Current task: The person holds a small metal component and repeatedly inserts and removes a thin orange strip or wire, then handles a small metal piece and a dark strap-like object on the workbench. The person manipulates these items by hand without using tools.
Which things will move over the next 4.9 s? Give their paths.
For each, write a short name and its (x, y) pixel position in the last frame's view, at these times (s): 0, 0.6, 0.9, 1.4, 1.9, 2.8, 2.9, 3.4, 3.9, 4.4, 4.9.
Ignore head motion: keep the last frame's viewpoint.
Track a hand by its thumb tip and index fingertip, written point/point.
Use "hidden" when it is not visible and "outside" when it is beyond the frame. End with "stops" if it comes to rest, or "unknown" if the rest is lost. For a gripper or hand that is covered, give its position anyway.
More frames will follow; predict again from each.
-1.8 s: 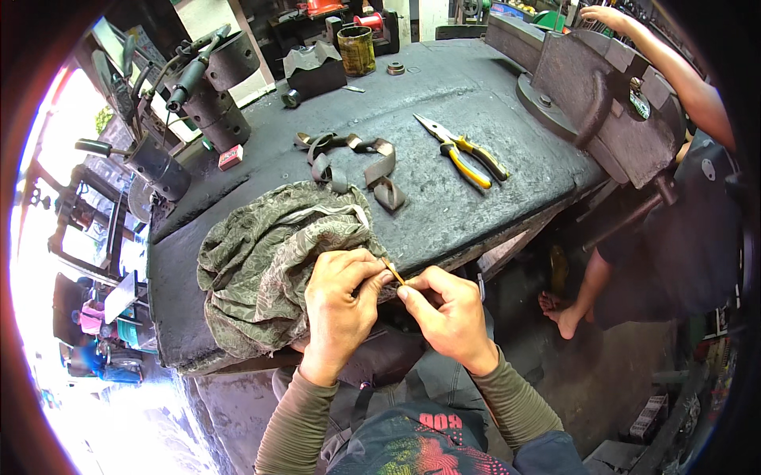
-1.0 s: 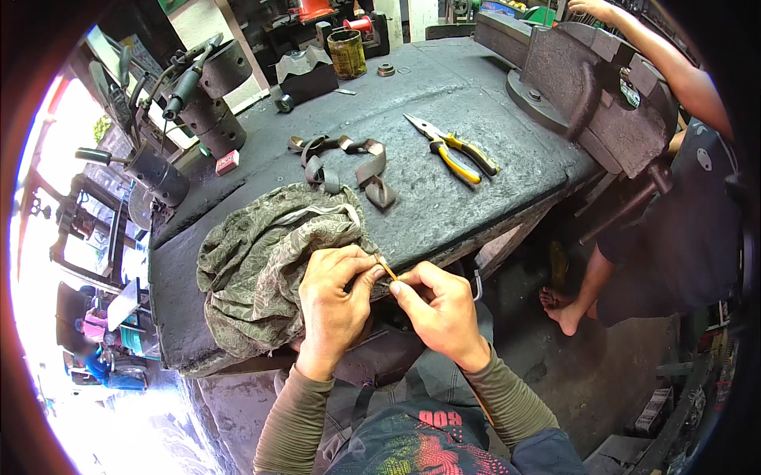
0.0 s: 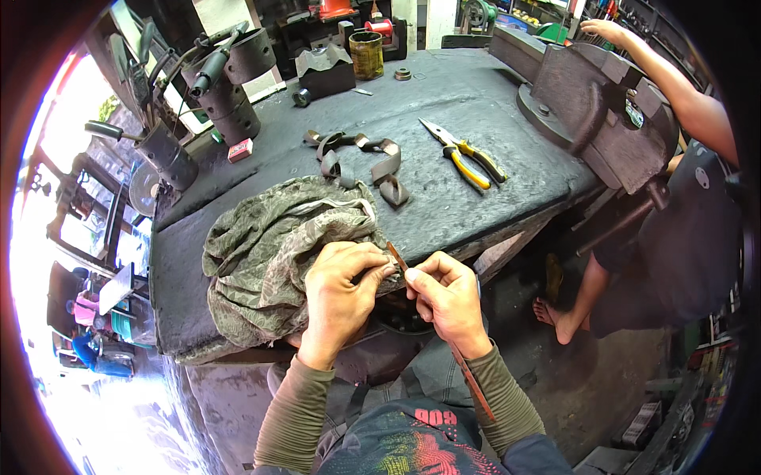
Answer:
thin orange hacksaw blade: (449, 342) (437, 337) (440, 339) (432, 337) (430, 343) (429, 348) (430, 346) (430, 348) (440, 346) (426, 346) (426, 353)
right hand: (407, 271)/(410, 278) (409, 272)/(411, 280) (411, 274)/(412, 281) (409, 273)/(410, 282) (406, 273)/(405, 281) (400, 273)/(399, 281) (400, 274)/(399, 282) (403, 272)/(402, 281) (419, 269)/(416, 277) (399, 273)/(398, 282) (395, 275)/(395, 284)

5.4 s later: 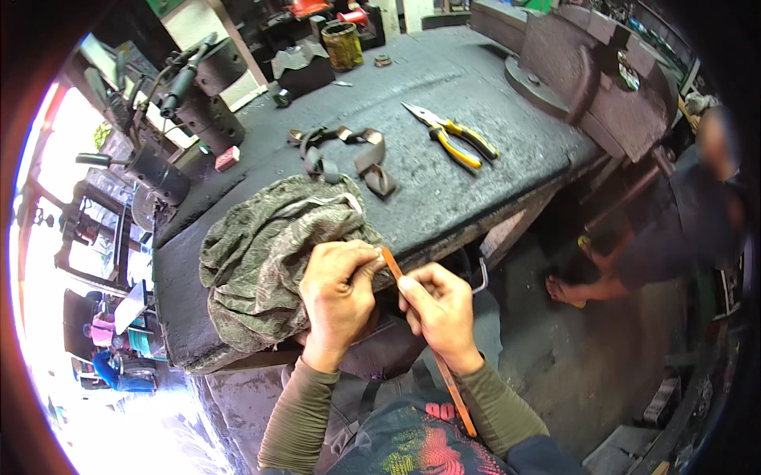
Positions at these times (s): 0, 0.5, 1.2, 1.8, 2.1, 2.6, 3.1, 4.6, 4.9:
thin orange hacksaw blade: (433, 350) (466, 354) (517, 352) (559, 282) (616, 103) (597, 183) (565, 228) (513, 275) (520, 280)
curled dark abrasive strip: (342, 150) (342, 150) (341, 153) (388, 18) (501, 39) (521, 224) (525, 239) (489, 287) (477, 294)
small flat silver metal piece: (380, 254) (377, 248) (371, 239) stops
left hand: (377, 260)/(374, 254) (378, 242)/(373, 235) (298, 128)/(292, 123) outside outside (579, 147)/(593, 117) (544, 197)/(569, 158) (500, 258)/(500, 229) (490, 256)/(490, 236)
right hand: (397, 272)/(397, 280) (444, 288)/(446, 291) (512, 308)/(515, 305) (558, 220)/(560, 201) (610, 121)/(618, 106) (597, 197)/(600, 174) (558, 238)/(569, 216) (505, 287)/(515, 270) (499, 286)/(508, 271)

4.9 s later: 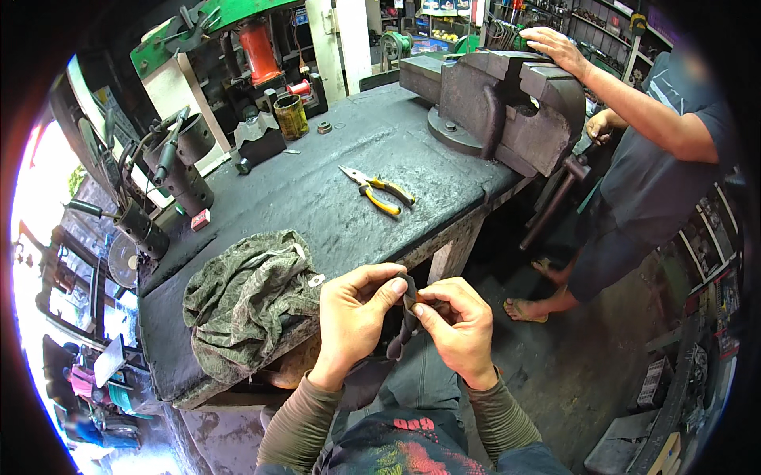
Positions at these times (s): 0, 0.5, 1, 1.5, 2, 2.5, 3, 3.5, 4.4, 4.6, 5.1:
thin orange hacksaw blade: (434, 299) (446, 304) hidden hidden hidden (415, 323) (457, 358) hidden hidden hidden hidden
curled dark abrasive strip: (407, 318) (405, 310) (429, 312) (418, 305) (417, 299) (406, 303) (411, 318) (407, 315) (383, 315) (384, 302) (375, 301)
left hand: (401, 282)/(401, 267) (399, 275)/(396, 264) (406, 279)/(406, 266) (406, 282)/(402, 275) (396, 284)/(396, 274) (391, 297)/(389, 285) (395, 300)/(395, 284) (376, 289)/(376, 275) (356, 290)/(357, 278) (349, 278)/(352, 267) (366, 285)/(369, 270)
right hand: (416, 306)/(420, 292) (412, 312)/(421, 307) (450, 303)/(440, 308) (414, 305)/(426, 319) (419, 310)/(423, 299) (437, 312)/(428, 283) (421, 325)/(428, 328) (432, 338)/(446, 351) (376, 335)/(397, 335) (384, 321)/(404, 320) (384, 300)/(381, 283)

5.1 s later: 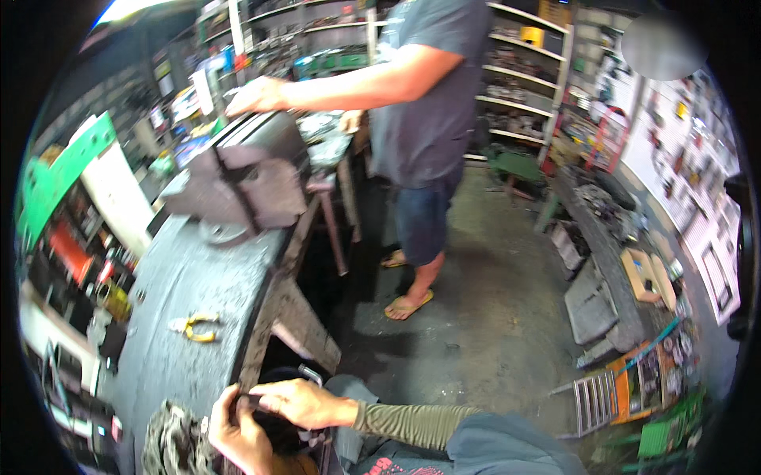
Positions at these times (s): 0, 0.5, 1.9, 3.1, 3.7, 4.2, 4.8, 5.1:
curled dark abrasive strip: (256, 405) (273, 396) (275, 412) (251, 413) (262, 408) stops
left hand: (239, 399)/(232, 386) (264, 398)/(247, 384) (265, 408)/(265, 408) (257, 413)/(242, 405) (248, 407)/(249, 404) (258, 406)/(265, 411) (261, 385)/(261, 388) (259, 407)/(257, 405)
right hand: (260, 400)/(252, 388) (274, 395)/(270, 389) (286, 415)/(279, 408) (272, 420)/(255, 407) (274, 418)/(265, 403) (272, 415)/(268, 406) (279, 396)/(271, 379) (281, 413)/(271, 401)

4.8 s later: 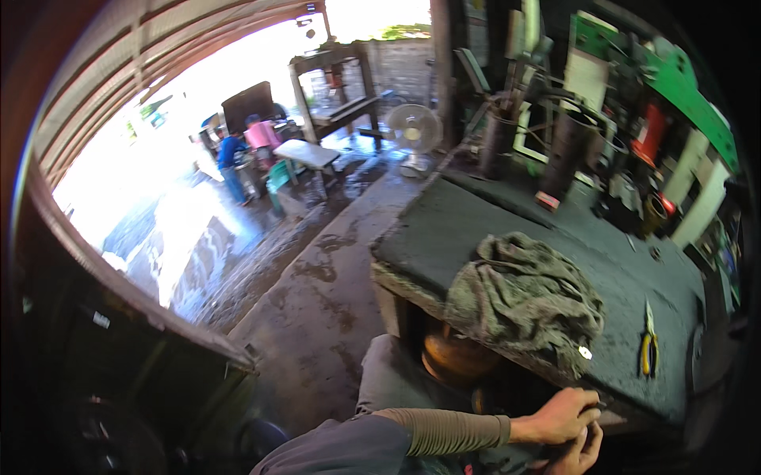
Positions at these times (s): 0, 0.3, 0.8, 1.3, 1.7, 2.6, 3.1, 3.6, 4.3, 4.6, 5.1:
curled dark abrasive strip: (576, 412) (579, 413) (554, 413) (551, 397) (550, 400) (565, 378) hidden hidden (572, 382) (568, 395) (568, 395)
small flat silver metal piece: (585, 353) (585, 353) (579, 351) (575, 362) (573, 368) (575, 366) hidden hidden (581, 365) stops
left hand: (596, 413)/(590, 407) (582, 410)/(582, 405) (572, 351)/(577, 344) (570, 365)/(576, 358) (571, 369)/(576, 361) (570, 368)/(576, 361) (571, 370)/(576, 363) (570, 368)/(575, 361) (574, 363)/(583, 353) (539, 328)/(548, 327) (529, 296)/(533, 287)
right hand: (579, 424)/(589, 413) (567, 426)/(579, 417) (576, 395)/(584, 380) (571, 383)/(580, 370) (569, 387)/(581, 371) (560, 388)/(580, 369) (563, 391)/(582, 369) (562, 386)/(583, 367) (563, 393)/(582, 373) stops

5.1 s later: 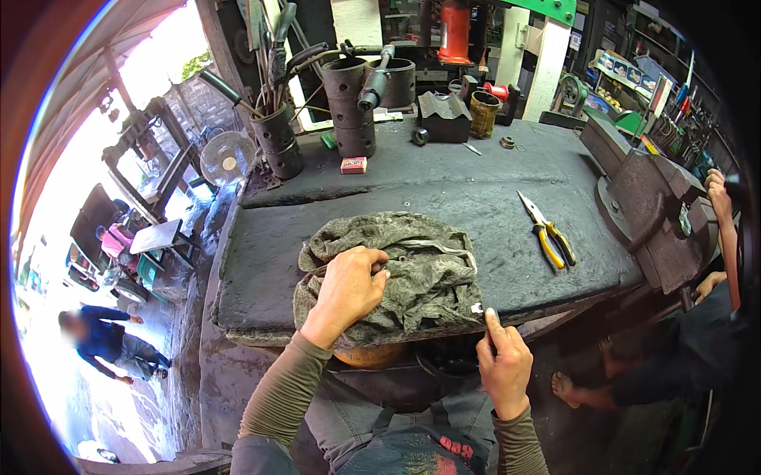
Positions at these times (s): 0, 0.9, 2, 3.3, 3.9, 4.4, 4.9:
curled dark abrasive strip: (490, 336) (482, 319) (492, 323) (489, 326) (484, 323) (480, 323) (486, 320)
left hand: (383, 273)/(384, 261) (414, 222)/(410, 210) (402, 258)/(401, 248) (393, 264)/(400, 254) (478, 239)/(480, 229) (508, 241)/(514, 228) (469, 315)/(470, 301)
right hand: (484, 335)/(490, 308) (468, 338)/(477, 309) (484, 338)/(489, 310) (481, 341)/(485, 315) (474, 343)/(480, 314) (467, 344)/(477, 313) (475, 341)/(483, 312)

